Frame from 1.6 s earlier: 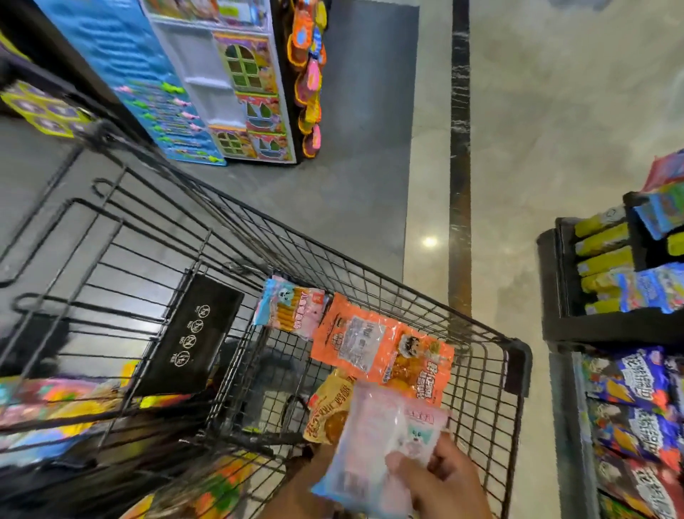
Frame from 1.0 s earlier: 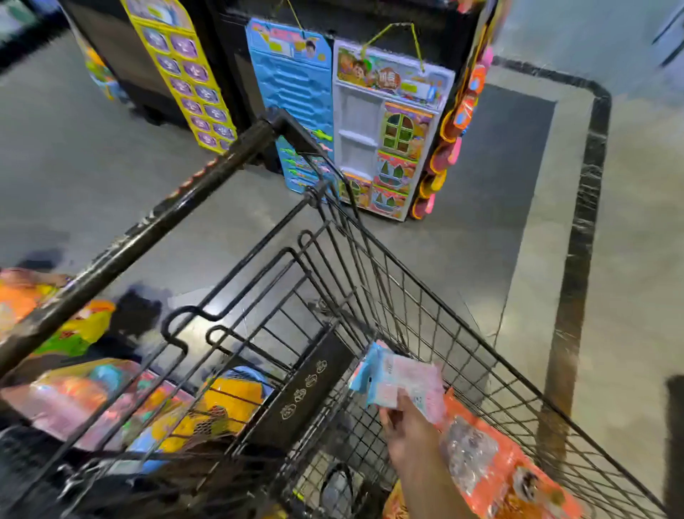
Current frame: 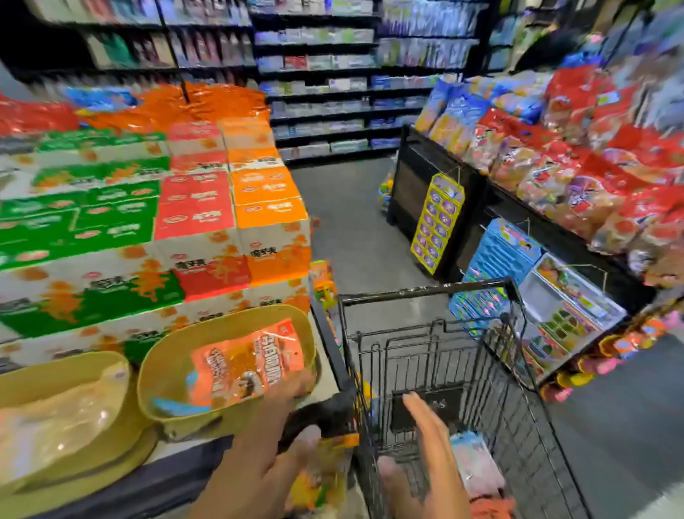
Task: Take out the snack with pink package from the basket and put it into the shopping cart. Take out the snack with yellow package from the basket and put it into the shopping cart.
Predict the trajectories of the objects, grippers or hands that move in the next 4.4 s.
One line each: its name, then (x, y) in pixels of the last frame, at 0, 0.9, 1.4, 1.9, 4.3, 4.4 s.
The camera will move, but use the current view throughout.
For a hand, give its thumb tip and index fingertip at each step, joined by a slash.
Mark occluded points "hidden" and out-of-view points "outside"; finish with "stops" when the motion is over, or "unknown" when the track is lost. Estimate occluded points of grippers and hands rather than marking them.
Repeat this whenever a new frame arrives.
yellow snack packet: (59, 423) (59, 423) (49, 448) outside outside outside
orange snack packet: hidden outside outside outside (487, 518) outside
left hand: (315, 436)/(300, 363) outside outside outside (454, 494)/(461, 489) (502, 517)/(501, 518)
right hand: (348, 490)/(382, 412) outside (48, 432)/(64, 408) outside outside outside

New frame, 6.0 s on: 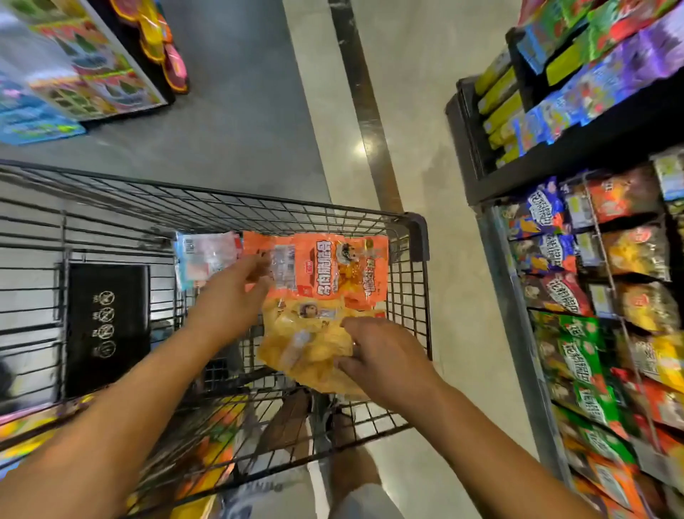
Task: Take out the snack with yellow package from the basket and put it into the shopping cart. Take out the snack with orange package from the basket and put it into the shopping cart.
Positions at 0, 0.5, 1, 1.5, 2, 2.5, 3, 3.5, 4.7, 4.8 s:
yellow snack packet: (310, 351) (243, 358) (205, 401) (222, 466) stops
left hand: (265, 280)/(269, 261) (81, 435)/(107, 410) outside unknown
right hand: (333, 359)/(338, 344) (246, 347)/(245, 346) (210, 411)/(198, 375) unknown

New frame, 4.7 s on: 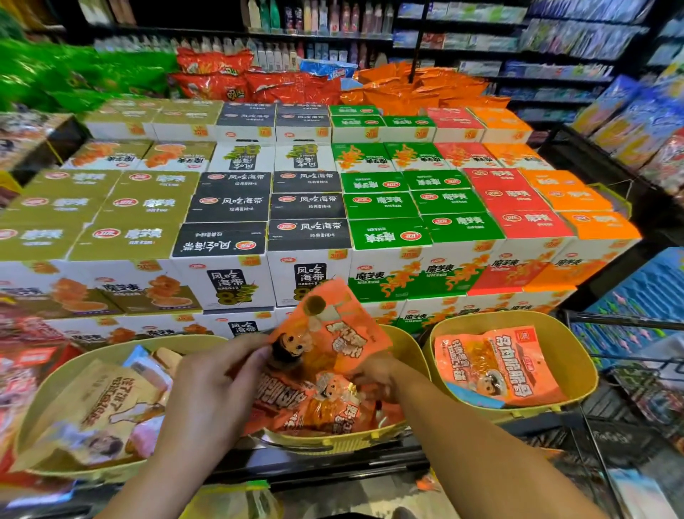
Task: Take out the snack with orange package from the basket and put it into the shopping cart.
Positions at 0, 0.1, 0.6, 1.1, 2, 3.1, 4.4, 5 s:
orange snack packet: (305, 353) (292, 348) (249, 355) (391, 332) outside outside hidden hidden
orange snack packet with grey label: (347, 394) (335, 384) (321, 376) (551, 352) outside outside outside outside
left hand: (267, 351)/(277, 333) (244, 349)/(255, 337) (182, 364)/(184, 344) (351, 318)/(337, 301) outside outside outside outside
right hand: (342, 372)/(346, 370) (334, 374)/(341, 368) (333, 373)/(339, 371) (593, 400)/(588, 389) outside outside outside outside

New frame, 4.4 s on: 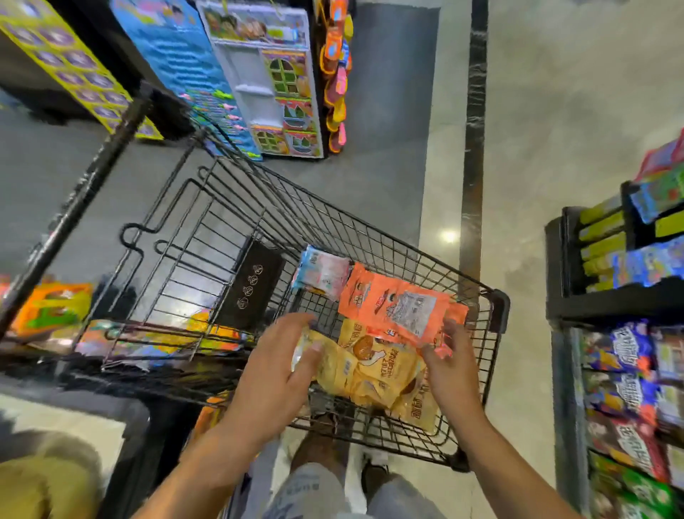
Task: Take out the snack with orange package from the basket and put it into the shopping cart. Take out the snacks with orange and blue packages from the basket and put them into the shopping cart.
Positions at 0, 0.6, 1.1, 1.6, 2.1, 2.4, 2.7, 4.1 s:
orange snack packet with grey label: (398, 307) (353, 265) stops
left hand: (317, 342)/(316, 317) outside unknown
right hand: (420, 341)/(437, 320) outside/(128, 509) outside outside outside outside outside outside

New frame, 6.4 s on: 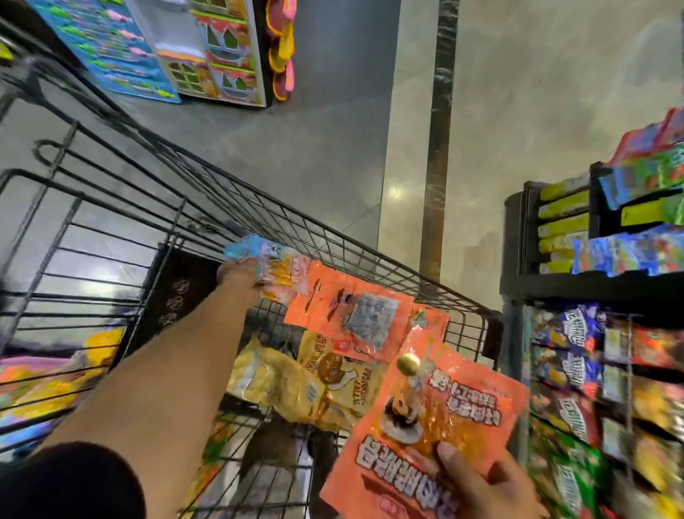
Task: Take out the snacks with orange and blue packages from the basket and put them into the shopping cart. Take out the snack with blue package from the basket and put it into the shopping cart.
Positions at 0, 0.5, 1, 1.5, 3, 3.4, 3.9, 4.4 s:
orange snack packet: hidden (397, 318) (380, 309) stops

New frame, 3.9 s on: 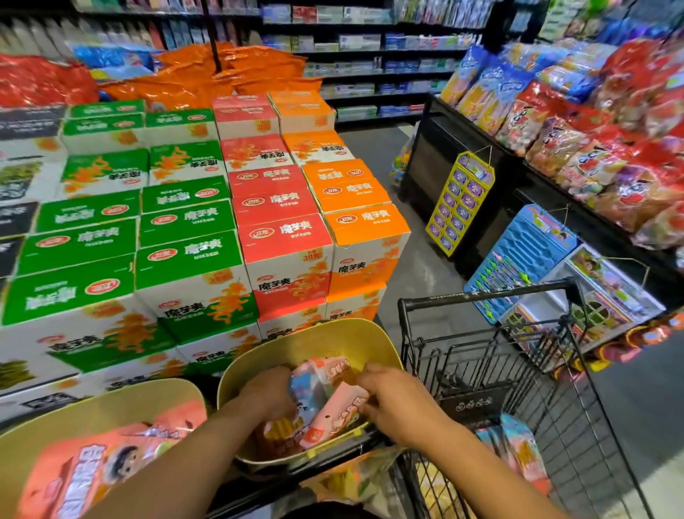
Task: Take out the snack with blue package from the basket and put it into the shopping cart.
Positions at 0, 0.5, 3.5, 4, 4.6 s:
blue and pink snack packet: (326, 405) (329, 365) (490, 445) (486, 451) (486, 451)
left hand: (293, 413)/(290, 392) (273, 378)/(264, 371) (516, 411)/(509, 410) (515, 434)/(507, 406) (311, 396)/(312, 373)
right hand: (357, 403)/(345, 383) (366, 379)/(361, 359) (494, 468)/(490, 466) (542, 476)/(555, 454) (357, 385)/(353, 354)

